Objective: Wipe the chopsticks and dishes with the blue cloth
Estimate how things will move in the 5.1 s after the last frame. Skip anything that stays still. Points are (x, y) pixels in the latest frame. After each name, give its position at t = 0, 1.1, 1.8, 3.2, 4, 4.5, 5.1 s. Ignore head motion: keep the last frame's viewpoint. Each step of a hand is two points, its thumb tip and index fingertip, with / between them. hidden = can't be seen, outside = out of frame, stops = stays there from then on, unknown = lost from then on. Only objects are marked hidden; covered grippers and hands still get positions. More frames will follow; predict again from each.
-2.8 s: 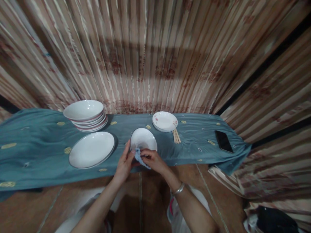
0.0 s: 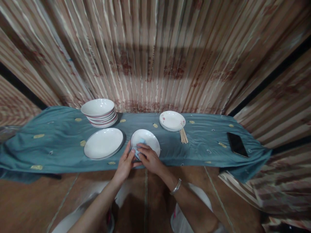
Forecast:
small white bowl: (145, 144) (151, 142) (153, 137) (141, 136) (145, 135) (146, 134) (148, 135)
blue cloth: (139, 148) (159, 149) (179, 129) (148, 142) (153, 134) (146, 146) (154, 133)
left hand: (136, 149)/(130, 141) (142, 144)/(133, 131) (145, 135)/(145, 139) (131, 134)/(135, 131) (138, 134)/(141, 133) (137, 133)/(141, 134) (142, 135)/(146, 135)
right hand: (139, 154)/(134, 151) (159, 152)/(158, 155) (179, 132)/(175, 126) (143, 152)/(149, 139) (149, 141)/(155, 129) (143, 158)/(147, 142) (153, 138)/(156, 126)

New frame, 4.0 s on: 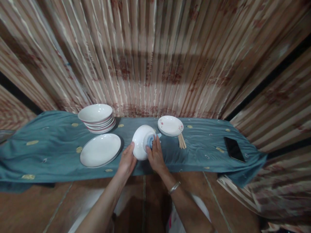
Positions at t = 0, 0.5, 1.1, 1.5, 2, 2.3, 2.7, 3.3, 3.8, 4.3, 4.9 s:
small white bowl: (144, 142) (144, 141) (147, 142) (150, 138) (150, 144) (147, 143) (143, 143) (142, 143) (147, 145) (145, 144) (143, 145)
blue cloth: (151, 140) (144, 153) (152, 139) (145, 140) (158, 139) (156, 143) (151, 148) (139, 152) (144, 135) (137, 146) (143, 158)
left hand: (136, 142)/(140, 140) (135, 140)/(139, 141) (140, 143)/(144, 142) (142, 146)/(143, 148) (143, 146)/(147, 145) (139, 144)/(143, 142) (132, 142)/(138, 141) (133, 142)/(139, 142) (142, 147)/(145, 148) (137, 148)/(138, 147) (133, 146)/(140, 141)
right hand: (147, 148)/(154, 136) (141, 166)/(146, 149) (151, 144)/(154, 132) (141, 153)/(140, 140) (160, 137)/(161, 128) (156, 142)/(160, 137) (148, 154)/(154, 144) (137, 164)/(139, 149) (143, 143)/(142, 131) (138, 156)/(133, 144) (147, 171)/(138, 161)

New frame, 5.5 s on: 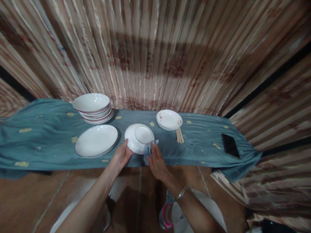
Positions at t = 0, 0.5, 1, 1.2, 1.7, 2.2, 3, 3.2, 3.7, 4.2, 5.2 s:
blue cloth: (150, 151) (153, 137) (138, 135) (137, 145) (148, 147) (140, 135) (148, 139) (148, 151) (138, 153) (140, 133) (150, 138)
left hand: (129, 139)/(133, 135) (135, 139)/(137, 139) (133, 140)/(135, 140) (131, 141)/(133, 140) (131, 140)/(134, 139) (133, 140)/(135, 140) (133, 139)/(135, 140) (132, 139)/(134, 139) (134, 138)/(136, 138) (140, 143)/(144, 141) (132, 136)/(133, 135)
right hand: (148, 157)/(152, 143) (154, 135)/(156, 129) (137, 145)/(137, 132) (137, 153)/(134, 141) (149, 149)/(148, 138) (140, 142)/(139, 131) (150, 141)/(149, 133) (150, 148)/(150, 139) (141, 159)/(138, 146) (137, 140)/(135, 130) (153, 131)/(150, 130)

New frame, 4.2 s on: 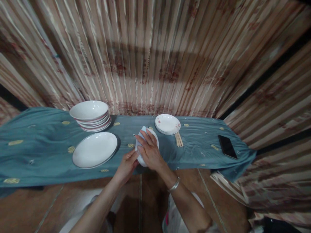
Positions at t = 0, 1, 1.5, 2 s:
small white bowl: (147, 147) (139, 142) (136, 136) (142, 140)
blue cloth: (141, 139) (151, 144) (142, 151) (148, 158)
left hand: (142, 150)/(146, 148) (133, 143)/(134, 142) (137, 144)/(139, 145) (147, 154)/(150, 149)
right hand: (139, 147)/(136, 137) (153, 136)/(150, 136) (144, 142)/(140, 147) (150, 144)/(144, 150)

